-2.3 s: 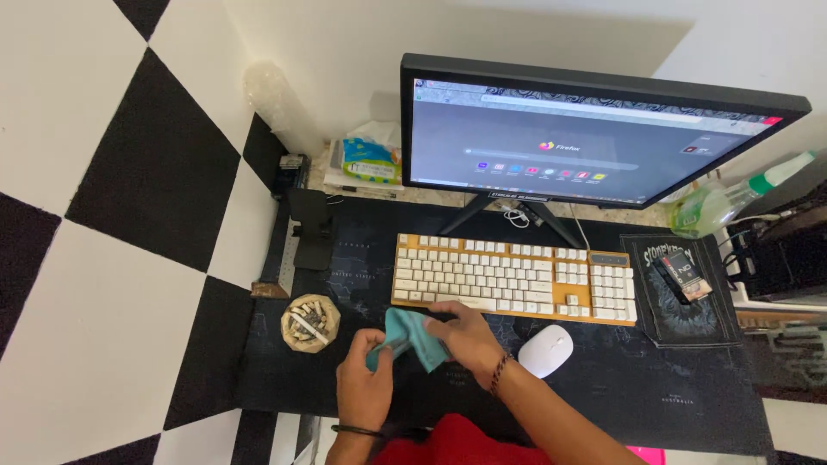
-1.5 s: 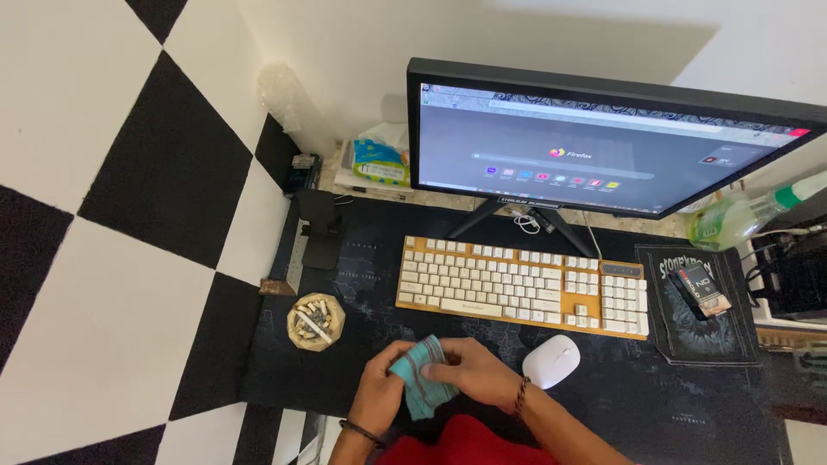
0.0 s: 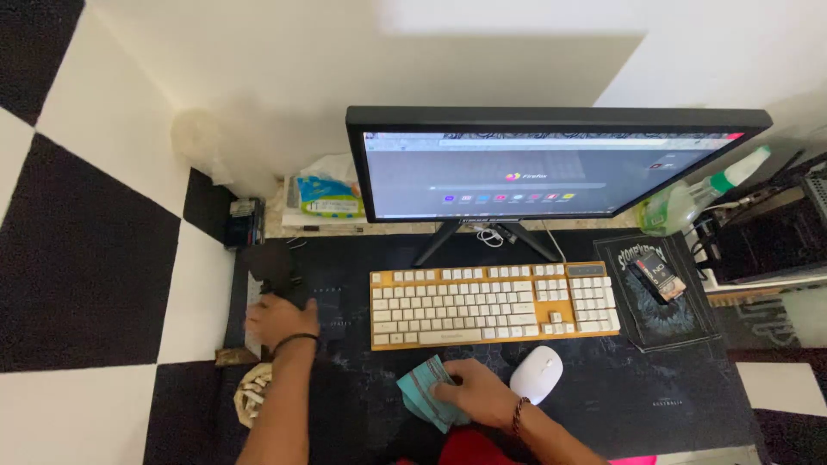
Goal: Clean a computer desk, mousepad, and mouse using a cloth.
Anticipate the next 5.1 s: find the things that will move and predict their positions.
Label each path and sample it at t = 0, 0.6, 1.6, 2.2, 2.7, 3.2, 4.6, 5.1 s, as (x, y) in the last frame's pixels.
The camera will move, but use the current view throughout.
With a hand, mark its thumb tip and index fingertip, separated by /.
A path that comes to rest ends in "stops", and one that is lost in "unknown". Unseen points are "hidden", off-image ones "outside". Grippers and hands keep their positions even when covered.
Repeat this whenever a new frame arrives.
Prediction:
teal striped cloth: (430, 393) (431, 389) (420, 399) (422, 400) (411, 384) (461, 354) (620, 346) (645, 357)
black phone stand: (275, 273) (301, 289) stops
beige ashtray with cigarette butts: (256, 395) (256, 395) (281, 374) (278, 353) (279, 364) stops
left hand: (313, 306)/(266, 303) (340, 327)/(285, 322) (312, 385)/(245, 362) (308, 373)/(245, 342) (365, 367)/(353, 356) (447, 358)/(426, 333) (600, 326)/(613, 326) (642, 355)/(642, 346)
right hand: (435, 391)/(431, 393) (437, 386)/(431, 389) (425, 397)/(421, 400) (427, 397)/(421, 398) (423, 374)/(412, 374) (480, 340)/(484, 346) (634, 344)/(638, 351) (662, 356)/(654, 347)

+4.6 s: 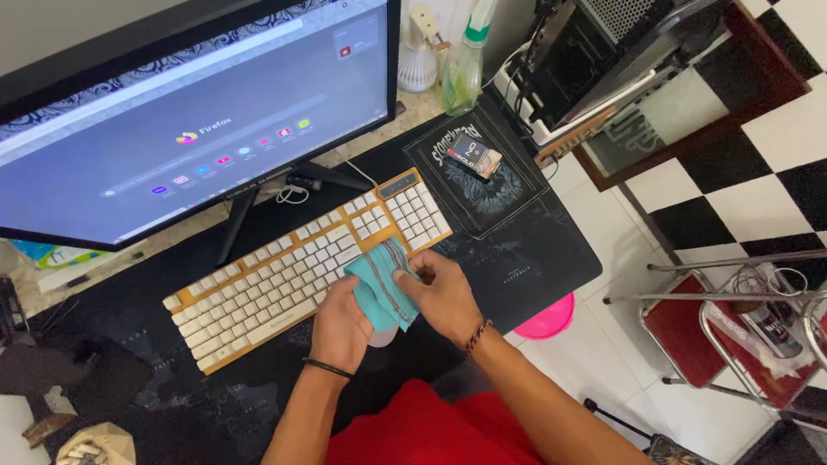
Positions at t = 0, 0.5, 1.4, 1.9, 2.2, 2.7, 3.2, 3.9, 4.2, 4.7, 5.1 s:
teal striped cloth: (384, 285) (421, 280) (465, 324) (503, 263) (426, 281) (458, 229) (429, 257) (365, 285) (396, 252) (362, 279) (375, 268)
white wireless mouse: (384, 336) (382, 328) (379, 313) (391, 329) (410, 321) (409, 277) (391, 289) (349, 254) (362, 263) (345, 260) (376, 266)
left hand: (354, 276)/(375, 266) (420, 278)/(423, 267) (398, 321)/(370, 286) (395, 307)/(386, 291) (388, 281)/(419, 261) (374, 265)/(416, 239) (356, 274)/(371, 240) (347, 269)/(328, 237) (338, 265)/(313, 225) (280, 258)/(313, 217) (324, 259)/(341, 226)
right hand: (396, 277)/(406, 281) (430, 275)/(426, 266) (490, 320)/(468, 311) (521, 257)/(505, 244) (456, 305)/(442, 270) (458, 251)/(442, 219) (411, 283)/(399, 256) (392, 320)/(366, 269) (422, 274)/(389, 237) (395, 301)/(367, 254) (406, 278)/(383, 245)

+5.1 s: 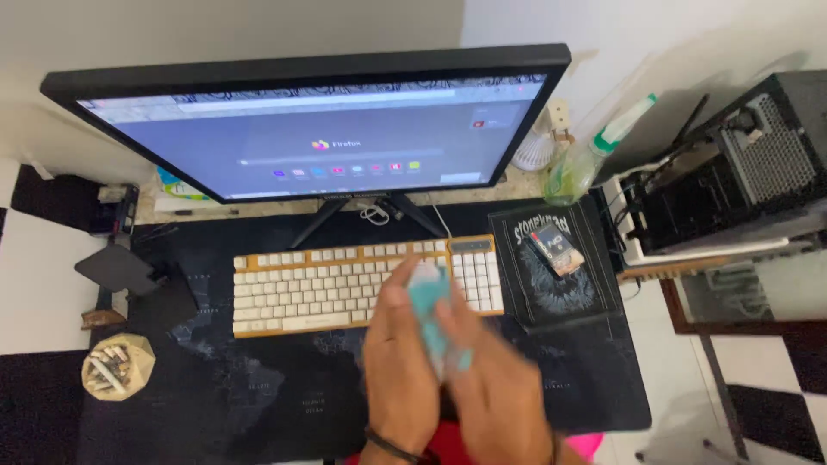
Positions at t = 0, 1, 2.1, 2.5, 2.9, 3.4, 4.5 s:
teal striped cloth: (433, 316) (481, 328) (474, 300) (465, 308) (425, 341) (411, 329) (461, 328)
white wireless mouse: (428, 304) (452, 329) (450, 318) (456, 352) (442, 368) (423, 388) (420, 344)
left hand: (394, 290)/(416, 261) (485, 354)/(423, 285) (487, 357)/(432, 261) (464, 358)/(447, 274) (408, 294)/(442, 269) (392, 293)/(438, 288) (354, 282)/(426, 260)
right hand: (458, 340)/(449, 298) (493, 325)/(491, 294) (490, 307)/(456, 318) (475, 317)/(464, 293) (443, 365)/(428, 319) (426, 359)/(419, 311) (482, 333)/(461, 304)

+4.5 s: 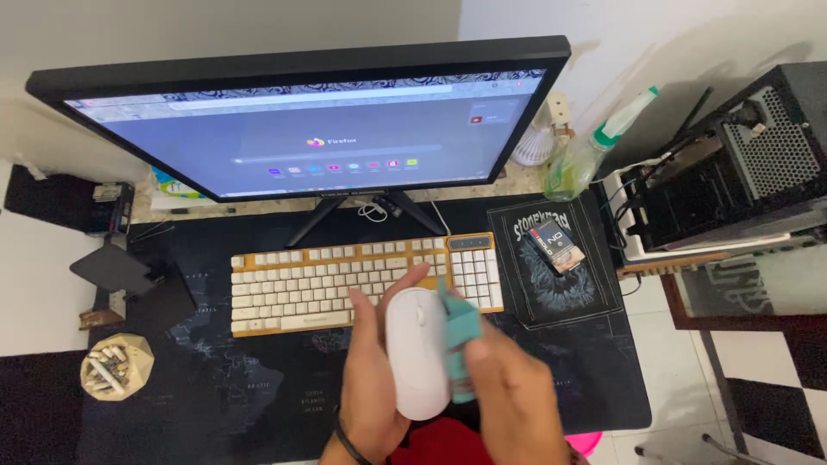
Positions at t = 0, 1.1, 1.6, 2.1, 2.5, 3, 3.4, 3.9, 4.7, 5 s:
teal striped cloth: (459, 336) (460, 390) (437, 382) (433, 369) (463, 299) (485, 410) (527, 285) (501, 356) (476, 333) (479, 316)
white wireless mouse: (417, 353) (380, 343) (396, 320) (395, 311) (452, 376) (411, 337) (436, 372) (447, 362) (448, 374) (455, 371)
left hand: (350, 290)/(423, 266) (336, 288)/(379, 277) (378, 303)/(414, 296) (381, 303)/(419, 294) (425, 315)/(449, 285) (410, 306)/(425, 268) (413, 327)/(462, 292) (422, 308)/(471, 332) (427, 320)/(463, 354) (432, 323)/(465, 364)
right hand: (480, 341)/(459, 311) (470, 363)/(462, 338) (439, 348)/(448, 343) (433, 340)/(444, 336) (465, 282)/(466, 277) (488, 385)/(485, 373) (540, 269)/(535, 247) (503, 338)/(487, 327) (462, 323)/(455, 309) (463, 311)/(463, 299)

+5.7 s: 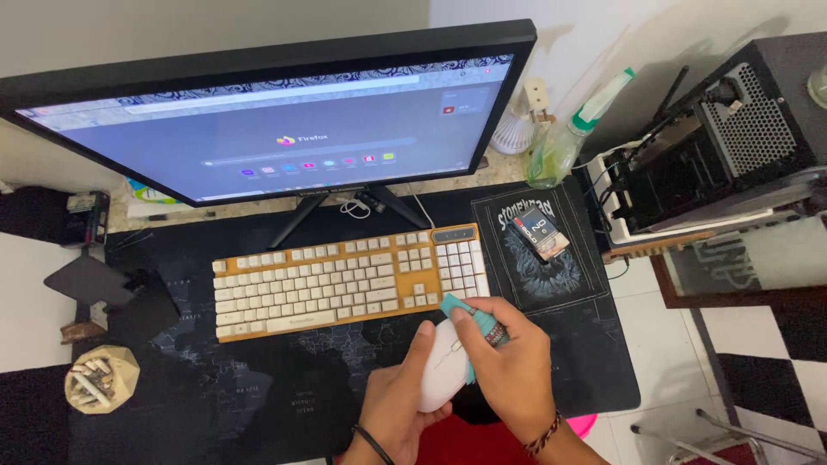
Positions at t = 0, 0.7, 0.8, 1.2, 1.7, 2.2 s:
teal striped cloth: (473, 325) (504, 322) (509, 324) (584, 276) (565, 293) (449, 326)
white wireless mouse: (443, 366) (504, 364) (508, 363) (507, 351) stops
left hand: (424, 328)/(453, 362) (485, 381)/(485, 384) (485, 382)/(485, 392) (433, 361)/(430, 358) (419, 367)/(411, 360) (461, 361)/(452, 324)
right hand: (457, 316)/(460, 307) (498, 326)/(500, 319) (505, 323)/(510, 313) (579, 277)/(587, 263) (556, 313)/(549, 284) (464, 333)/(461, 315)

